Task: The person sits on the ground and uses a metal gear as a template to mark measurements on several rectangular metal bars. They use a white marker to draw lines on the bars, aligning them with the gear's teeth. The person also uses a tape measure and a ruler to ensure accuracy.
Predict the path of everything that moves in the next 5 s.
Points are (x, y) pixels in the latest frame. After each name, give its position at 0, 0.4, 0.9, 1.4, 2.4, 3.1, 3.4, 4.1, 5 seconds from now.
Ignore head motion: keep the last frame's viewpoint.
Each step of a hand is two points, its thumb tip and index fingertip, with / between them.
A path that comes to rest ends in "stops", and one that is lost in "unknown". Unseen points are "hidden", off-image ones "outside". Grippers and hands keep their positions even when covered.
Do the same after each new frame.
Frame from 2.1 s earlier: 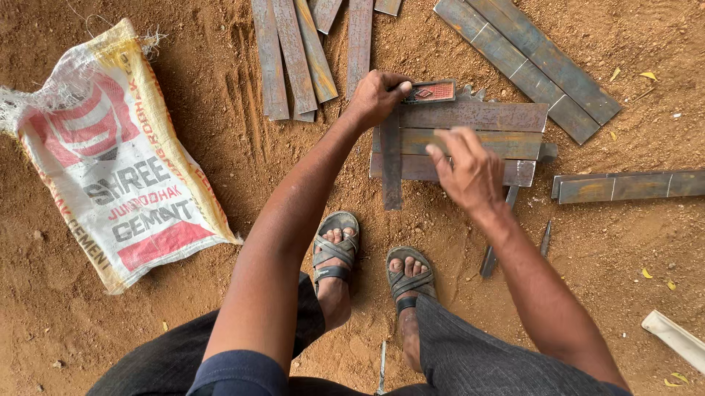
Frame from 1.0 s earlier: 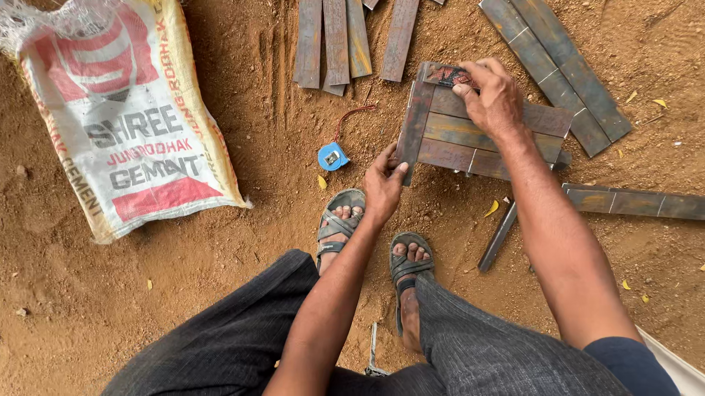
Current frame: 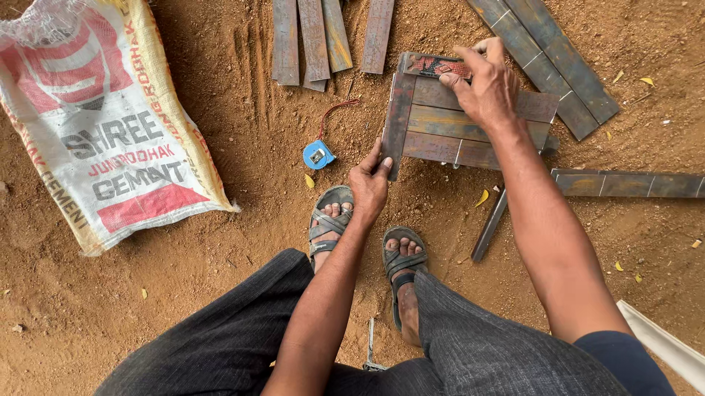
small white chalk piece: hidden hidden hidden hidden hidden hidden (486, 157) hidden (450, 202)
right hand: (444, 83)/(459, 52) (439, 79)/(450, 58) (440, 79)/(450, 60) (438, 79)/(451, 59) (454, 79)/(469, 54) (458, 88)/(468, 56) (476, 154)/(474, 151) (455, 211)/(445, 198) (506, 207)/(520, 207)

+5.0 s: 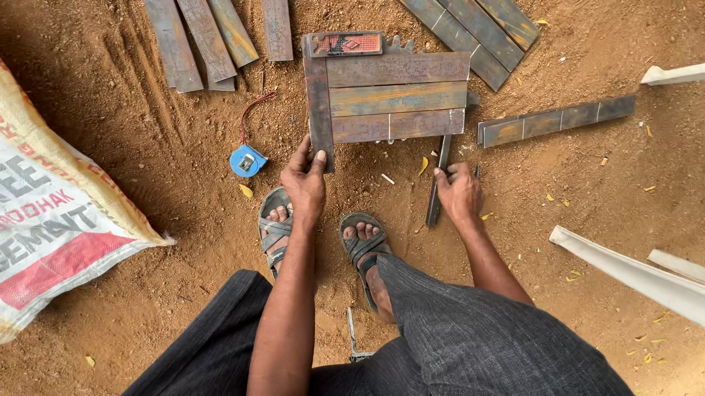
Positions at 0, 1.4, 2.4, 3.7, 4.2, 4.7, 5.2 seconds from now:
metal try square with red label: (317, 86) (320, 87) (318, 86) (311, 80) (310, 77) stops
pointed steel scriber: (477, 174) (477, 174) (477, 173) (266, 137) (284, 144) stops
left hand: (323, 155)/(308, 135) (322, 153)/(321, 147) (322, 155)/(320, 147) stops
right hand: (439, 172)/(451, 169) (421, 169)/(424, 167) (434, 168)/(448, 168) (289, 131)/(282, 123) (306, 130)/(299, 131) (304, 130)/(291, 130) (308, 129)/(291, 132)

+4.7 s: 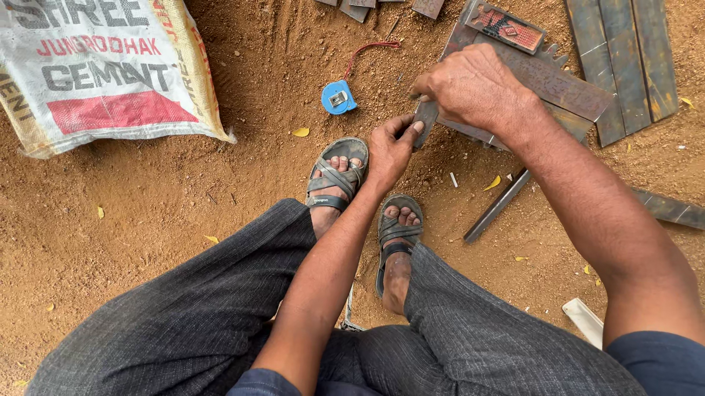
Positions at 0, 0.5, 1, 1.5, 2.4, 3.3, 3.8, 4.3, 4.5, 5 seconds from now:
metal try square with red label: (456, 42) (457, 40) (456, 42) (452, 71) (446, 83) (456, 61) (456, 59) (456, 64) (477, 54) (567, 133)
small white chalk piece: (454, 179) (454, 179) (454, 179) (454, 179) (454, 179) (454, 179) (454, 179) (454, 180) (469, 180) hidden
pointed steel scriber: (420, 97) (417, 94) (426, 96) (475, 51) (459, 65) (512, 80) (479, 206) (480, 236) stops
left hand: (419, 125)/(417, 117) (420, 125)/(418, 115) (420, 125)/(418, 116) (423, 131)/(415, 104) (425, 130)/(422, 106) (422, 132)/(417, 105) (424, 129)/(418, 103) (423, 133)/(410, 102) (445, 109)/(435, 75) (601, 101)/(672, 75)
right hand: (432, 95)/(419, 88) (436, 95)/(417, 90) (436, 98)/(423, 88) (488, 58)/(485, 56) (454, 60)/(442, 63) (488, 91)/(490, 93) (466, 205)/(477, 203) (458, 186)/(461, 187) (472, 184)/(476, 183) (564, 155)/(572, 120)

